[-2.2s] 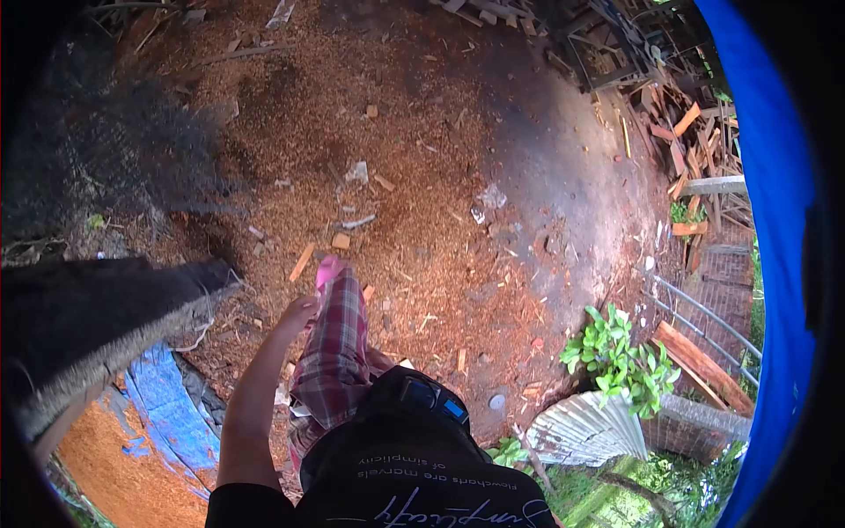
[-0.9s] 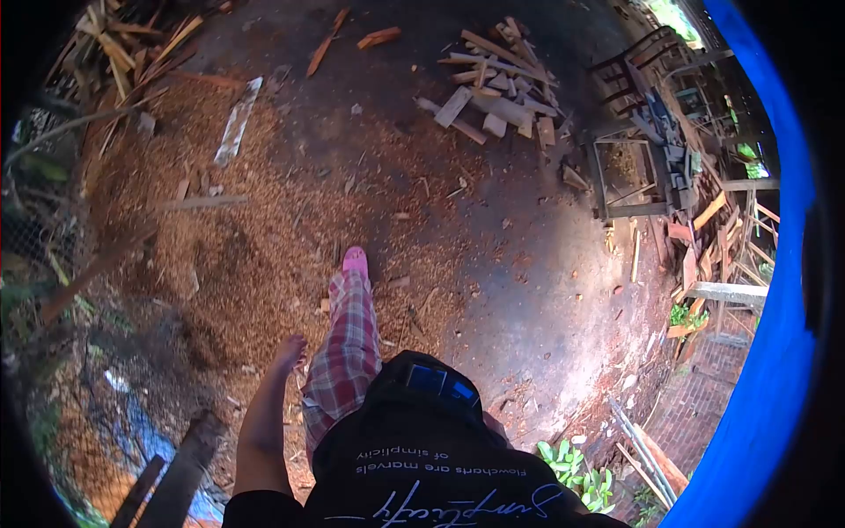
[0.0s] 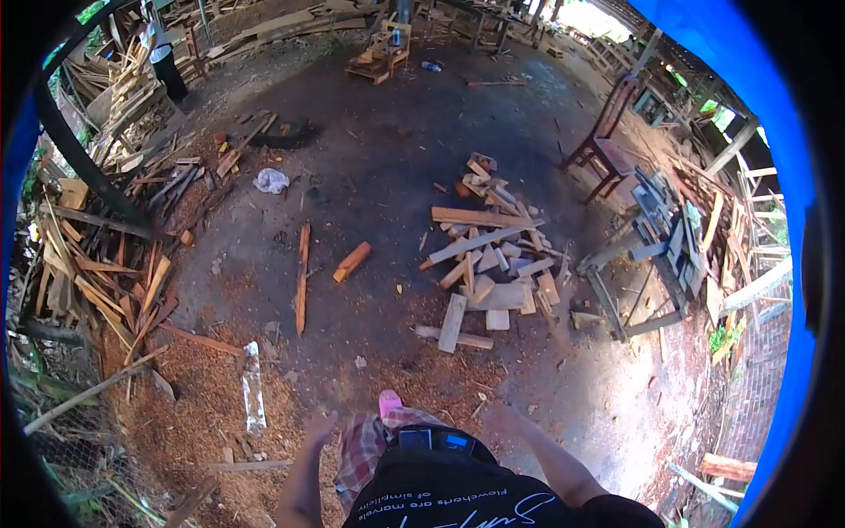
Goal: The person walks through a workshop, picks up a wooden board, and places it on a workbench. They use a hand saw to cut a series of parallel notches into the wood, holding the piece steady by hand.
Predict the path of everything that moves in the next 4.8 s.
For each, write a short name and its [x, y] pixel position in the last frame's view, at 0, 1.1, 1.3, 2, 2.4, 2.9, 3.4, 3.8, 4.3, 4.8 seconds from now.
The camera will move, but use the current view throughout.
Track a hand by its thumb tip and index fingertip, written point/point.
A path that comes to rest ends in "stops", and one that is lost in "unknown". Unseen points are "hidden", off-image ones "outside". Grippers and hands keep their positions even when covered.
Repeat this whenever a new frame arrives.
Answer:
left hand: [334, 412]/[321, 406] [343, 93]/[327, 98] [351, 59]/[339, 65] [317, 34]/[309, 42] [320, 24]/[315, 31] [300, 20]/[300, 22] outside unknown
right hand: [479, 421]/[486, 407] [419, 120]/[428, 120] [402, 77]/[407, 76] [361, 35]/[366, 37] [352, 24]/[356, 27] [344, 12]/[346, 12] outside outside outside outside

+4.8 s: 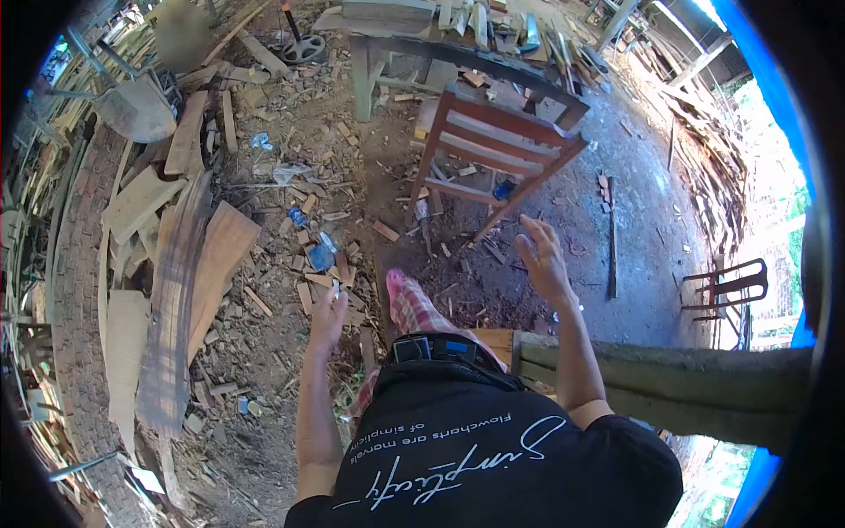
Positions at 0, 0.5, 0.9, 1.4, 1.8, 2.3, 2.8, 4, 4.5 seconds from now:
long notched wooden board: [462, 18] [462, 18] [462, 18] [462, 18] [464, 17] [485, 49] stops
left hand: [345, 293]/[336, 287] [317, 158]/[314, 162] [303, 123]/[302, 130] [325, 76]/[323, 82] [361, 44]/[360, 47] [418, 33]/[421, 39] [481, 30]/[480, 37] [490, 65]/[492, 70] [488, 56]/[491, 61]
right hand: [519, 238]/[524, 217] [464, 56]/[468, 45] [423, 49]/[427, 44] [427, 44]/[435, 48] [453, 30]/[467, 31] [443, 71]/[451, 78] [385, 111]/[386, 124] [382, 138]/[378, 149] [389, 134]/[385, 145]

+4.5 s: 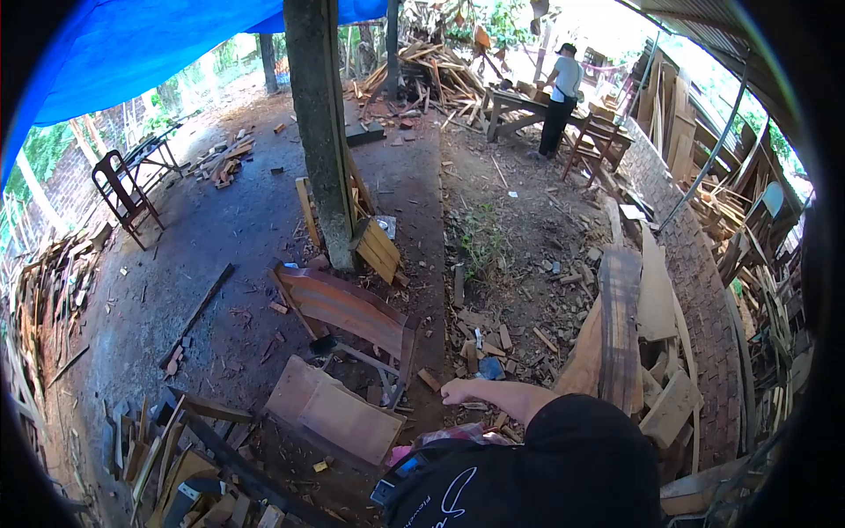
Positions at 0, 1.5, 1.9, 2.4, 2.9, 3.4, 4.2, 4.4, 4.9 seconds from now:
long notched wooden board: [271, 519] outside outside outside outside outside outside stops
left hand: [292, 468]/[286, 465] outside outside outside outside stops
right hand: [443, 405]/[446, 398] outside outside outside outside outside [208, 490]/[191, 472] [207, 491]/[193, 470] [200, 510]/[203, 507]

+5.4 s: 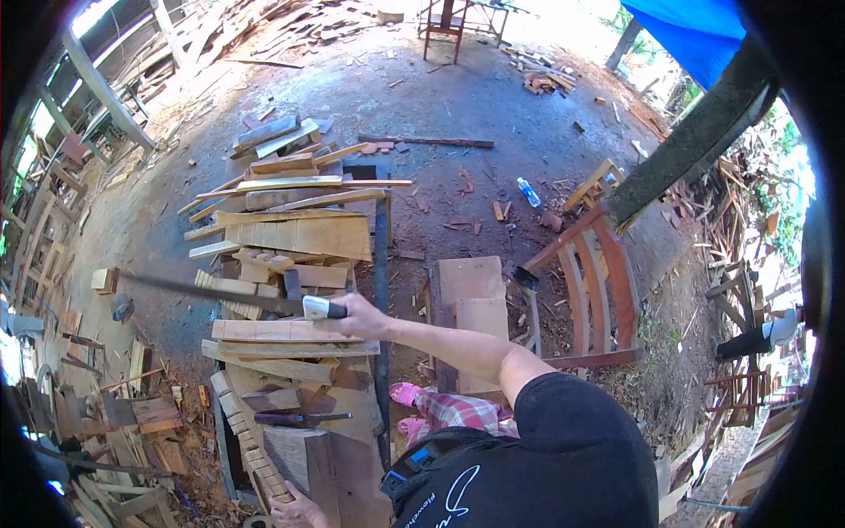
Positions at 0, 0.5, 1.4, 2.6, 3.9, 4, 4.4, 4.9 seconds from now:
long notched wooden board: [255, 451] [255, 456] [265, 465] [274, 477] stops
hand saw with black handle: [244, 297] [296, 379] [350, 405] [298, 463] [288, 463] [277, 466] [282, 466] [275, 470]
left hand: [289, 482]/[275, 498] [286, 480]/[272, 495] [289, 480]/[271, 486] [257, 475]/[266, 477] stops
right hand: [318, 326]/[320, 319] [366, 391]/[376, 380] [398, 406]/[400, 395] [368, 450]/[377, 440] [346, 451]/[351, 444] [333, 458]/[337, 450] [340, 457]/[350, 454] [332, 460]/[347, 456]

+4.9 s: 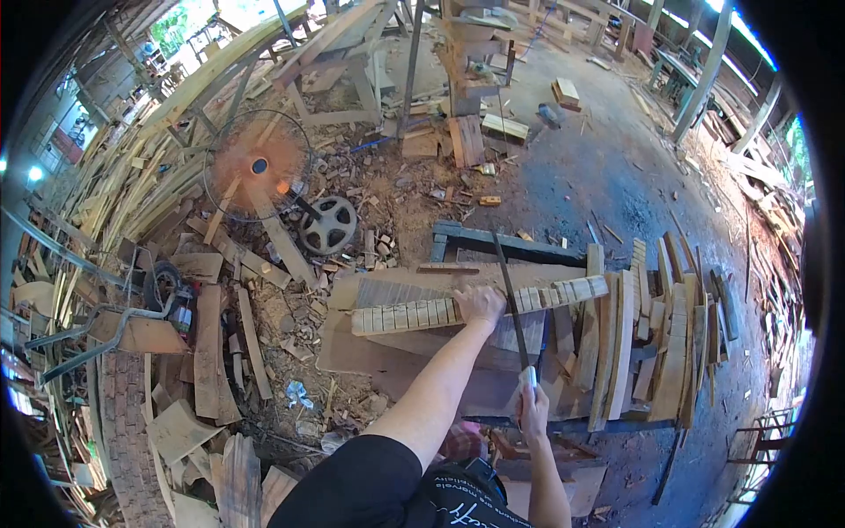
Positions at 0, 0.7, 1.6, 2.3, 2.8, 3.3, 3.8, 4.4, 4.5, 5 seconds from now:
hand saw with black handle: [516, 319] [521, 346] [517, 323] [520, 346] [521, 353] [520, 347] [521, 357] [527, 371] [531, 372] [509, 337]
right hand: [530, 391]/[523, 402] [533, 418]/[532, 425] [528, 388]/[523, 396] [533, 415]/[527, 422] [535, 425]/[527, 429] [536, 421]/[526, 417] [534, 431]/[526, 433] [545, 455]/[536, 450] [552, 455]/[542, 453] [536, 413]/[529, 424]

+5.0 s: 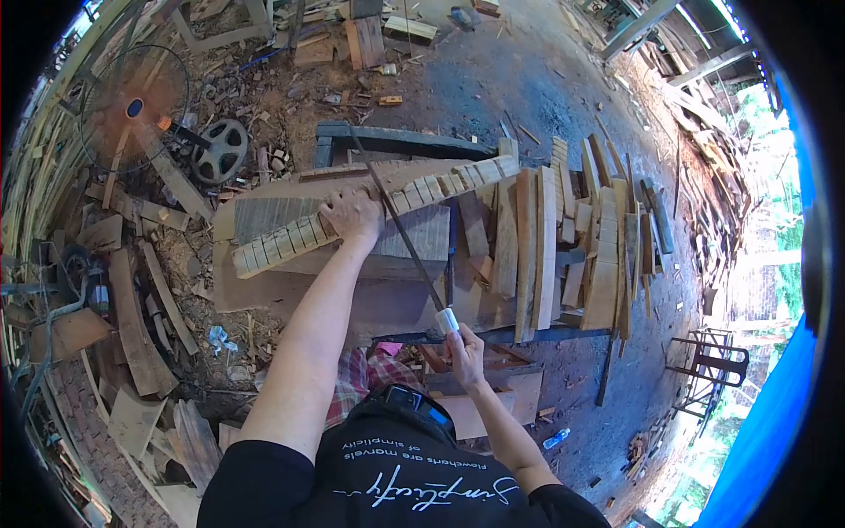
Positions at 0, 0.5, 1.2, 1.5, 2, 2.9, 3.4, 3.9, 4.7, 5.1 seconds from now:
hand saw with black handle: [408, 243] [411, 237] [403, 219] [400, 211] [400, 211] [402, 217] [402, 217] [420, 266] [464, 312] [444, 272]
right hand: [451, 330]/[447, 342] [449, 317]/[442, 330] [438, 297]/[434, 310] [425, 283]/[421, 298] [419, 282]/[416, 296] [413, 284]/[411, 293] [421, 275]/[416, 288] [446, 332]/[439, 336] [501, 406]/[488, 398] [475, 355]/[468, 352]

